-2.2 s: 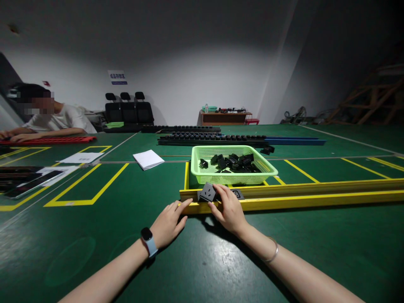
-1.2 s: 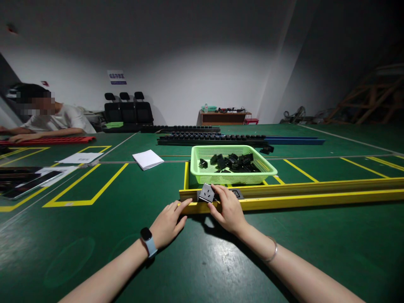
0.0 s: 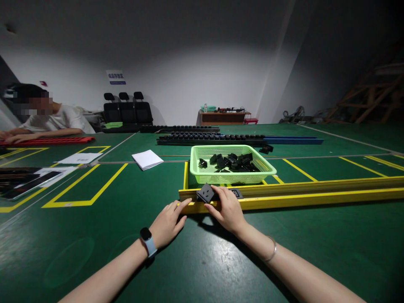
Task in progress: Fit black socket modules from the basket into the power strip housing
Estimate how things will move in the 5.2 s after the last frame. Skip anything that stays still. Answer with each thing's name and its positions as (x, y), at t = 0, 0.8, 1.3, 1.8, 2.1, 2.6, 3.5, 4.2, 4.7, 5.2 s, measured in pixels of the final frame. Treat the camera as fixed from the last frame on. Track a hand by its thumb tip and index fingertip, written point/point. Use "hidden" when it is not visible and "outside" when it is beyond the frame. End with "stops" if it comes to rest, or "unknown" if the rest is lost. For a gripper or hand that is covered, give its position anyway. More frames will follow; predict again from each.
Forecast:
black socket module: (206, 194) (206, 194) (206, 194) (207, 195) (208, 195) (211, 195) (215, 196) stops
right hand: (207, 205)/(212, 187) (207, 205)/(212, 187) (209, 203)/(218, 183) (210, 204)/(221, 191) (211, 203)/(222, 194) (212, 203)/(223, 195) (211, 204)/(222, 195) (212, 204)/(221, 193) (211, 205)/(220, 184) (213, 203)/(218, 187)

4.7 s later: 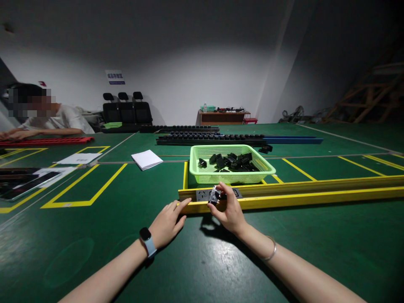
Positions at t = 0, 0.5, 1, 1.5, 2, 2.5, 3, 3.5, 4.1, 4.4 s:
right hand: (211, 204)/(219, 183) (213, 203)/(218, 186) (217, 201)/(228, 187) (215, 199)/(220, 182) (211, 205)/(218, 186) stops

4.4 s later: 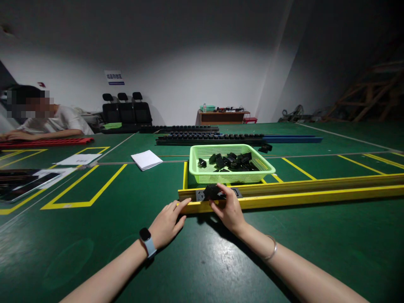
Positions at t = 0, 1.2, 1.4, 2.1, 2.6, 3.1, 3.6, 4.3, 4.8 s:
right hand: (214, 200)/(218, 185) (216, 198)/(219, 183) (213, 201)/(218, 183) (217, 199)/(212, 196) (219, 195)/(212, 194) (220, 195)/(212, 195) (218, 196)/(213, 194) (220, 194)/(213, 196) (220, 193)/(215, 196)

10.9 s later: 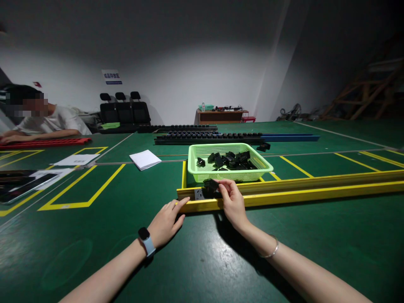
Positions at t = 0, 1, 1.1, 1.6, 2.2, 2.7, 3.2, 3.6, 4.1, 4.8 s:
right hand: (222, 185)/(219, 183) (217, 189)/(216, 187) (217, 189)/(216, 187) (216, 190)/(214, 186) (212, 193)/(210, 186) (212, 195)/(207, 188) (211, 195)/(208, 188) (212, 196)/(208, 187) stops

